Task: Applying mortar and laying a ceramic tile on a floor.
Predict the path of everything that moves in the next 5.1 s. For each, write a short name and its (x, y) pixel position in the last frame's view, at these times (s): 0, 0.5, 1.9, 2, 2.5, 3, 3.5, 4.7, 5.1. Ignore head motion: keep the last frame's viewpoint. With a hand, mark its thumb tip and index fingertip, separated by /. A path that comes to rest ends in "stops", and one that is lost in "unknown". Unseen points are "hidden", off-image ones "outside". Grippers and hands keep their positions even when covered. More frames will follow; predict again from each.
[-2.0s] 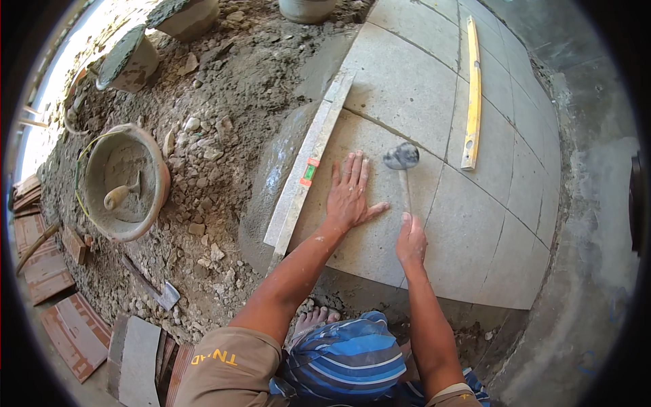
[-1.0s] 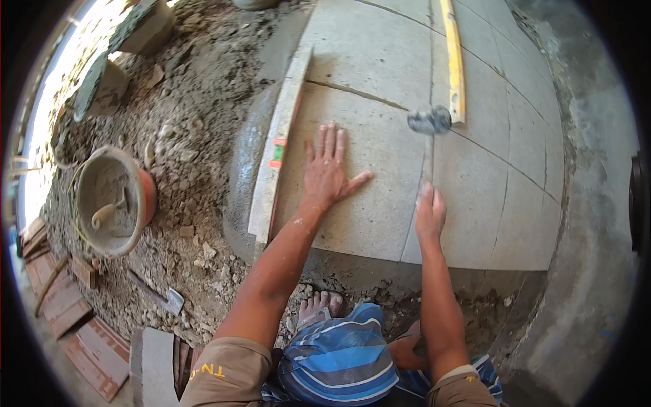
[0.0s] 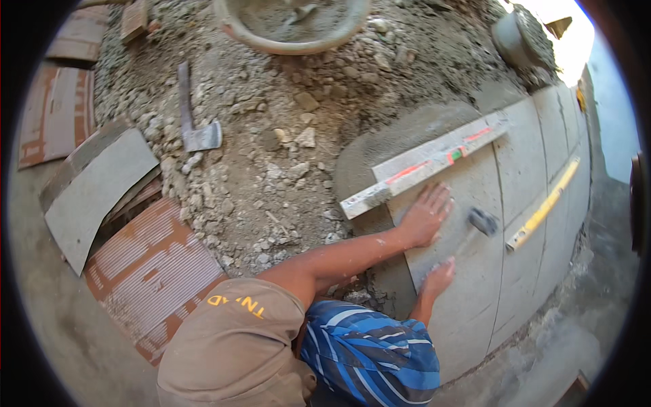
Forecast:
rubber mallet: (474, 232) (468, 230) (448, 253) (448, 254) (449, 253) (456, 236) (486, 220) (479, 229) (476, 234)
left hand: (436, 237)/(448, 203) (437, 228)/(447, 198) (457, 212)/(465, 182) stops
right hand: (452, 260)/(443, 259) (449, 259)/(437, 263) (430, 278)/(419, 278) (431, 278)/(419, 278) (432, 277)/(421, 277) (435, 268)/(424, 270) (464, 247)/(451, 251) (457, 253)/(444, 256) (454, 259)/(443, 262)

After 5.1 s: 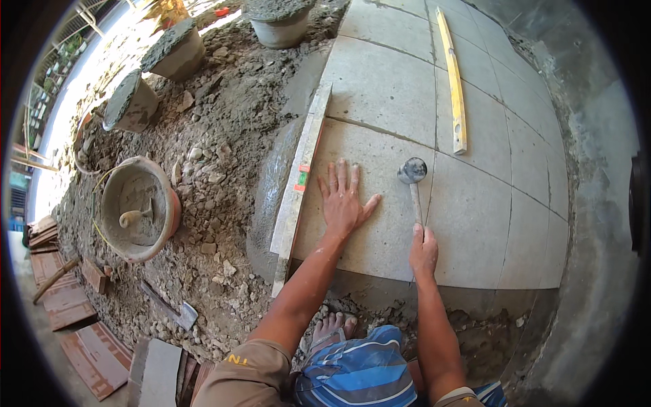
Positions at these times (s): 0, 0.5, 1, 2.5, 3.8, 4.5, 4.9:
rubber mallet: (414, 185) (426, 120) (424, 137) (435, 227) (435, 235) (435, 237) (425, 231)
left hand: (378, 195)/(353, 165) (379, 197)/(355, 166) (380, 197)/(356, 166) (392, 192)/(368, 159) (406, 185)/(390, 155) (405, 185)/(389, 155) (400, 186)/(385, 155)
right hand: (416, 226)/(417, 234) (439, 159)/(444, 163) (441, 173)/(446, 172) (433, 268)/(429, 269) (428, 262)/(422, 262) (426, 262)/(420, 263) (423, 257)/(416, 261)

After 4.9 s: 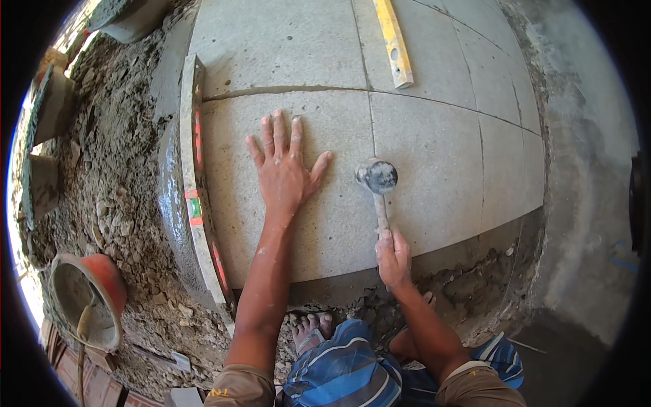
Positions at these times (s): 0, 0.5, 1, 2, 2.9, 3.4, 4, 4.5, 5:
rubber mallet: (379, 196) (397, 219) (350, 238) (353, 147) (323, 137) (361, 169) (374, 179) (381, 184) (379, 184)
left hand: (330, 155)/(298, 120) (322, 177)/(290, 138) (307, 222)/(273, 186) unknown
right hand: (384, 233)/(377, 235) (396, 256)/(387, 256) (360, 273)/(363, 271) (363, 195)/(368, 187) (348, 175)/(356, 165) (378, 208)/(378, 215) (380, 217)/(379, 215) (386, 223)/(384, 222) (383, 221)/(382, 222)

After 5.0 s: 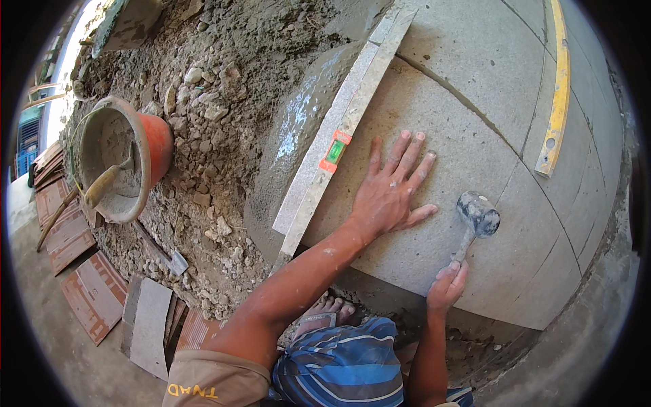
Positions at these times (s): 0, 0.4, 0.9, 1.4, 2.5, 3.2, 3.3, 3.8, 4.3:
rubber mallet: (471, 232) (473, 218) (417, 225) (415, 228) (420, 244) (424, 259) (424, 260) (427, 263) (430, 250)
left hand: (436, 210)/(432, 156) (431, 209)/(428, 160) (386, 248)/(367, 200) (380, 248)/(365, 202) (382, 221)/(373, 177) (400, 222)/(384, 176) (400, 223)/(384, 177) unknown
right hand: (455, 264)/(450, 262) (459, 255)/(452, 255) (404, 266)/(419, 255) (406, 275)/(415, 265) (408, 288)/(407, 282) (411, 291)/(406, 293) (411, 293)/(406, 296) (413, 294)/(408, 296) (426, 287)/(417, 286)

